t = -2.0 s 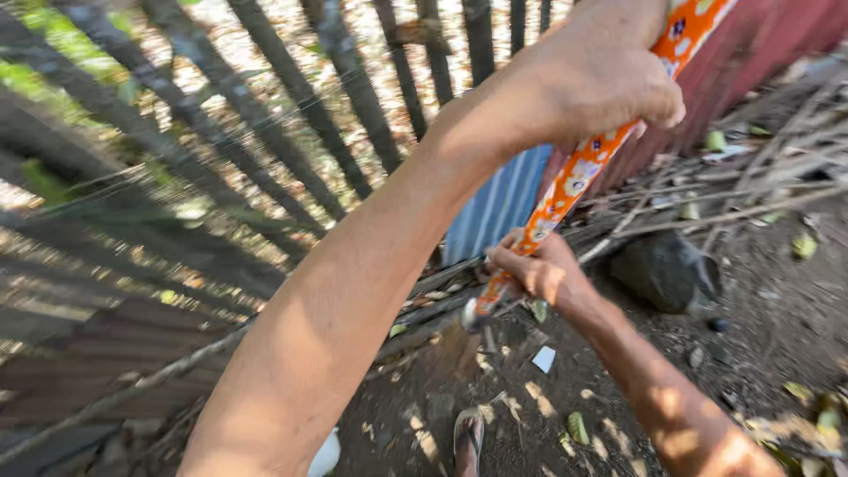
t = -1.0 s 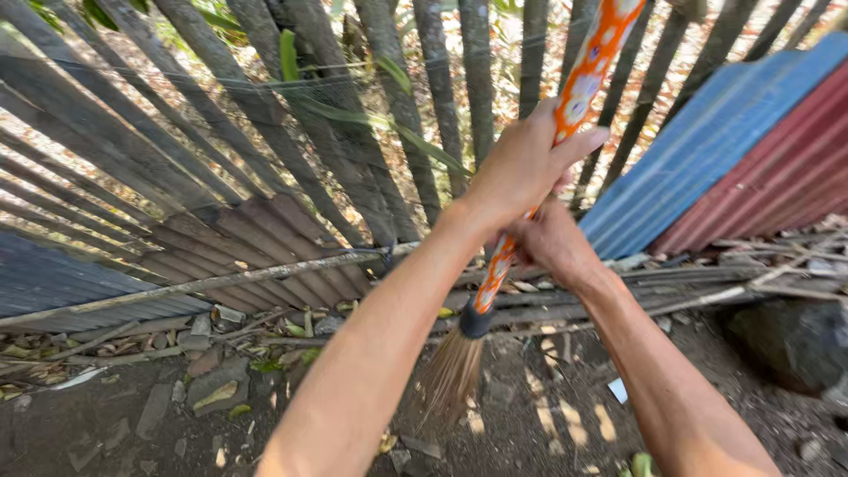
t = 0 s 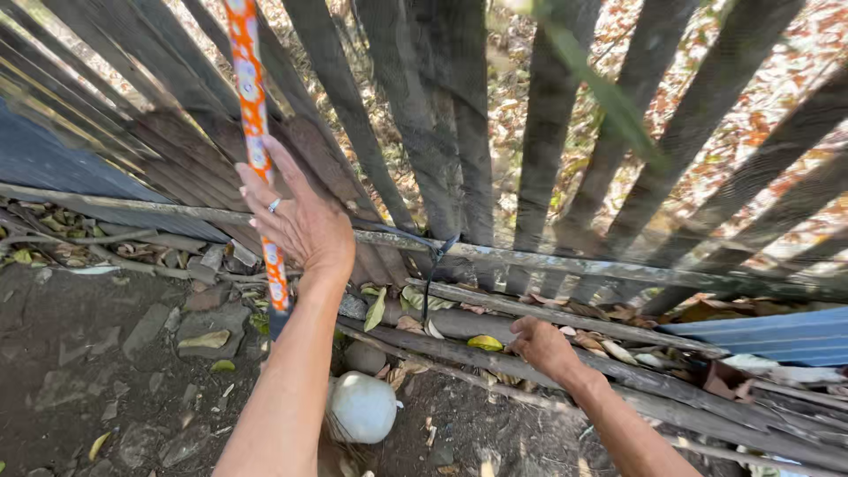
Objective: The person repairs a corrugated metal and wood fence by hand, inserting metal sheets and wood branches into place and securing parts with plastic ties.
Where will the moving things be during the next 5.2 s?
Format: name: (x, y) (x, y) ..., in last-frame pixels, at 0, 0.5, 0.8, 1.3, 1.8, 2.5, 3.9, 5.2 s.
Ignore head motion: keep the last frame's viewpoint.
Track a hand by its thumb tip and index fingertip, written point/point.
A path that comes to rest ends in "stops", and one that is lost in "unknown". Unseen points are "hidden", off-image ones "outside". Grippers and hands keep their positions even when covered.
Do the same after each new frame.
broom with orange floral handle: (269, 225) (297, 354) (297, 354) (297, 354) (297, 354) hidden hidden hidden
weathered wooden plank: (563, 317) (563, 317) (563, 317) (563, 317) (563, 317) (563, 317) (554, 321) (543, 319)
left hand: (322, 207)/(262, 142) (492, 250)/(484, 226) (498, 245)/(467, 229) (502, 243)/(465, 232) (501, 246)/(464, 237) (574, 294)/(559, 260) (513, 323)/(522, 310) (524, 308)/(527, 304)
right hand: (519, 346)/(518, 331) (564, 296)/(560, 280) (552, 302)/(550, 285) (547, 299)/(554, 305) (564, 298)/(561, 289) (669, 374)/(675, 370) (610, 307)/(614, 304) (652, 321)/(653, 322)

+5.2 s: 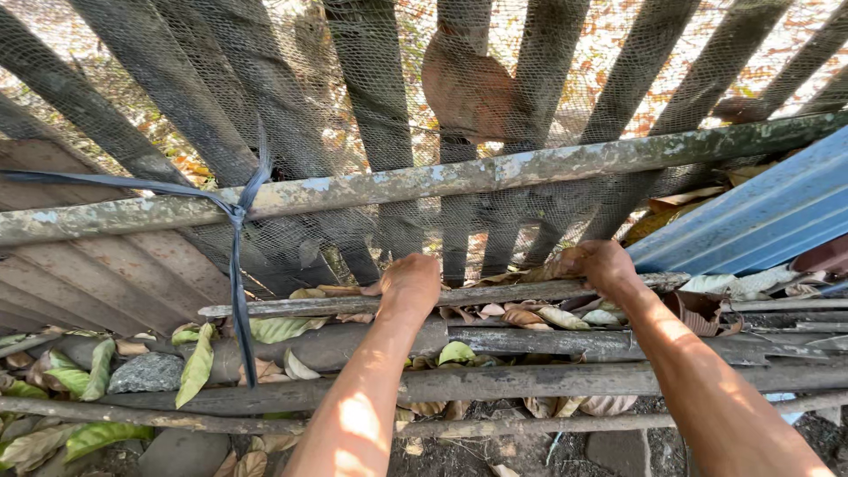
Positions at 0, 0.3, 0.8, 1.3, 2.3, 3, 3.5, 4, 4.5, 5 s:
dry tan leaf: (563, 265) (655, 333) hidden hidden hidden hidden hidden hidden hidden hidden
dry pinkish-brown leaf: hidden hidden (559, 273) (551, 273) (578, 266) (468, 338) stops
left hand: (421, 285)/(424, 281) (423, 281)/(426, 280) (425, 274)/(427, 276) (420, 285)/(423, 279) (421, 278)/(424, 276) (421, 279)/(425, 273) (419, 279)/(421, 272) (420, 288)/(423, 277) (411, 263)/(415, 266) (407, 276)/(402, 270)
right hand: (574, 259)/(574, 261) (677, 269)/(668, 282) (614, 276)/(613, 265) (550, 275)/(558, 271) (597, 264)/(600, 265) (587, 292)/(589, 265) (502, 280)/(524, 275) (509, 281)/(507, 283) (592, 350)/(579, 339) (509, 328)/(530, 306)

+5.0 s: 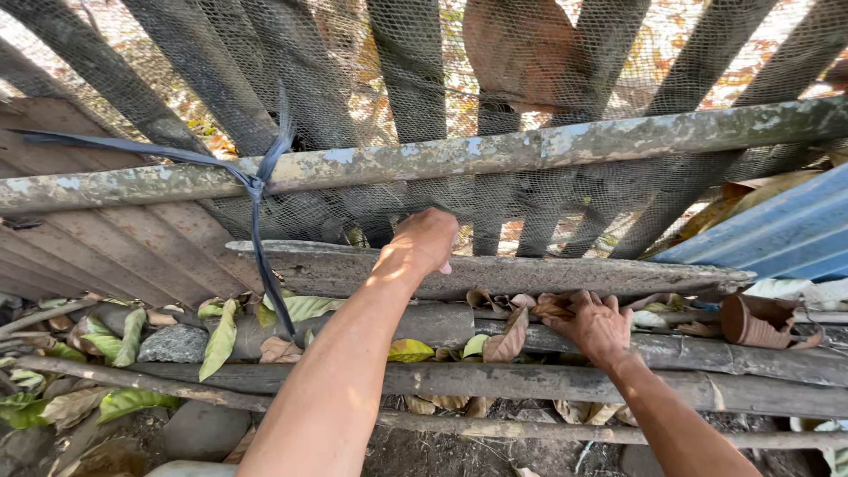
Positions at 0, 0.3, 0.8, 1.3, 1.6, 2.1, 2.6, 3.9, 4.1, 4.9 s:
dry pinkish-brown leaf: (507, 337) (507, 337) (507, 339) (429, 472) (429, 472) (429, 472) (429, 472) hidden hidden hidden
right hand: (548, 322)/(572, 300) (555, 311)/(559, 305) (533, 365)/(528, 369) (487, 320)/(504, 286) (493, 351)/(491, 304) (523, 318)/(510, 309) (477, 398)/(445, 378) (378, 344)/(391, 347) (413, 360)/(411, 358) (508, 313)/(509, 308)

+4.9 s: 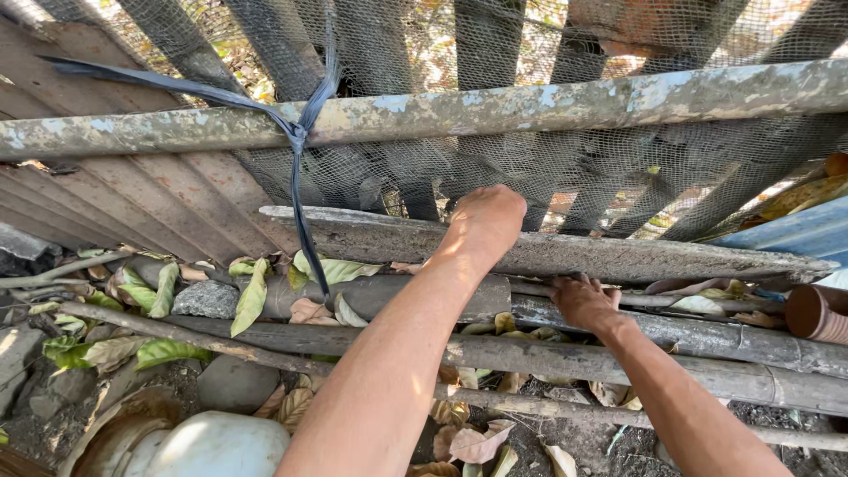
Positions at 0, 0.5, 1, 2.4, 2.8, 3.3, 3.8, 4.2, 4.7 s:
weathered wooden plank: (543, 256) (541, 257) (536, 257) (535, 259) (521, 260) (527, 258) (532, 255) (545, 258) (537, 255)
right hand: (552, 290)/(552, 285) (523, 310)/(494, 287) (459, 346)/(468, 331) (435, 418)/(440, 365) (464, 411)/(474, 361) (462, 386)/(505, 329) (467, 398)/(485, 344) (464, 388)/(463, 376) outside/(629, 476)

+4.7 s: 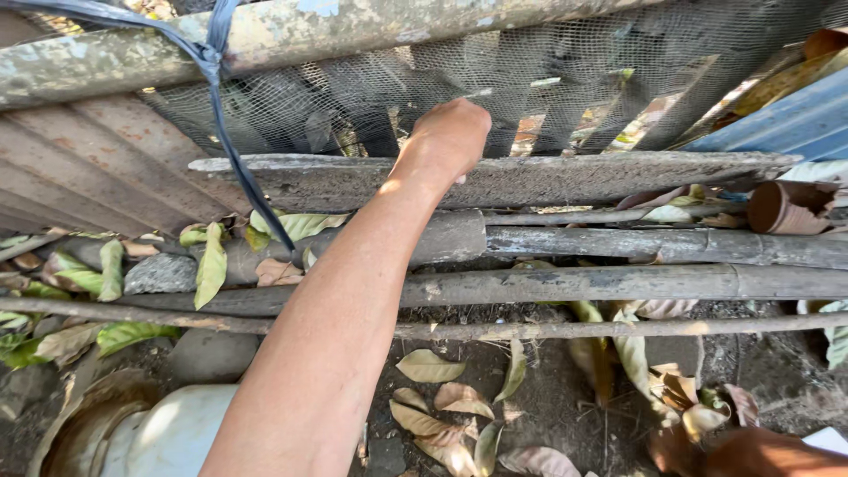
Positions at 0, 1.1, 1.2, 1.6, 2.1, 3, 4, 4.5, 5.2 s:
weathered wooden plank: (497, 182) (484, 186) (483, 183) (484, 178) (477, 180) (486, 174) (500, 175) (498, 173) (504, 178)
bunch of dry fallen leaves: (450, 417) (450, 417) (450, 417) (450, 417) (450, 417) (450, 417) (450, 417) (450, 417) (494, 447)
left hand: (458, 153)/(464, 151) (527, 177)/(550, 151) (526, 176)/(555, 146) (525, 176)/(554, 152) (522, 182)/(559, 146) (515, 180)/(550, 151) (515, 183)/(549, 147) (516, 179)/(551, 140) (524, 187)/(555, 147)
right hand: (621, 403)/(601, 385) (592, 313)/(620, 284) (586, 312)/(618, 286) (551, 326)/(567, 294) (617, 390)/(622, 342) (556, 301)/(574, 261) (527, 309)/(538, 292) (491, 360)/(495, 333) (486, 421)/(439, 407)

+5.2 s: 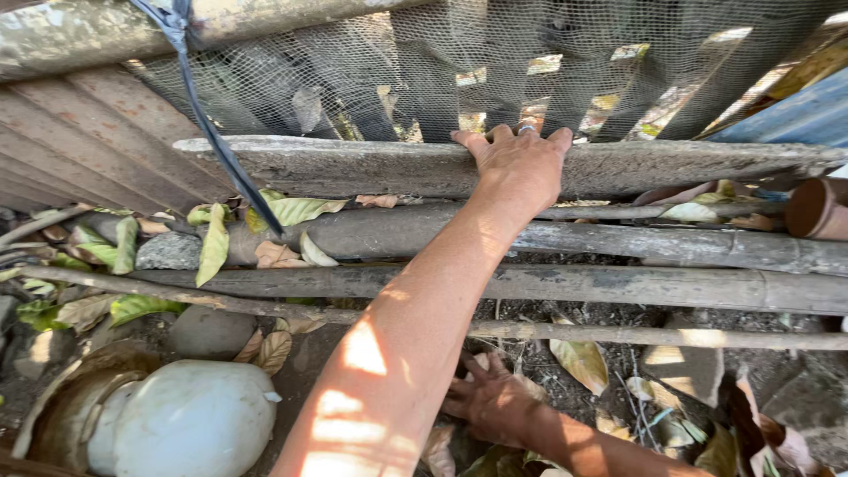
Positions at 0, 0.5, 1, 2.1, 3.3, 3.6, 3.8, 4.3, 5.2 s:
weathered wooden plank: (510, 170) (486, 167) (496, 165) (478, 167) (482, 175) (475, 172) (484, 176) (484, 173) (467, 176)
broken brown ribbed plastic pot: (819, 209) (819, 209) (819, 209) (819, 209) (661, 223) (637, 214) (654, 208) (655, 218) (655, 218)
bunch of dry fallen leaves: (490, 450) (518, 460) (518, 460) hidden hidden hidden hidden hidden hidden
left hand: (531, 180)/(566, 137) (532, 176)/(562, 145) (532, 174)/(566, 135) (742, 162)/(747, 160) (702, 154)/(728, 156) (686, 160)/(716, 159) (680, 149)/(710, 137) (708, 163)/(695, 166) (710, 167)/(708, 158)
right hand: (485, 422)/(438, 404) (632, 419)/(605, 386) (609, 439)/(578, 393) outside (643, 260)/(688, 193) (613, 224)/(661, 191) (620, 228)/(688, 187) (754, 220)/(755, 203) (754, 211)/(739, 194)

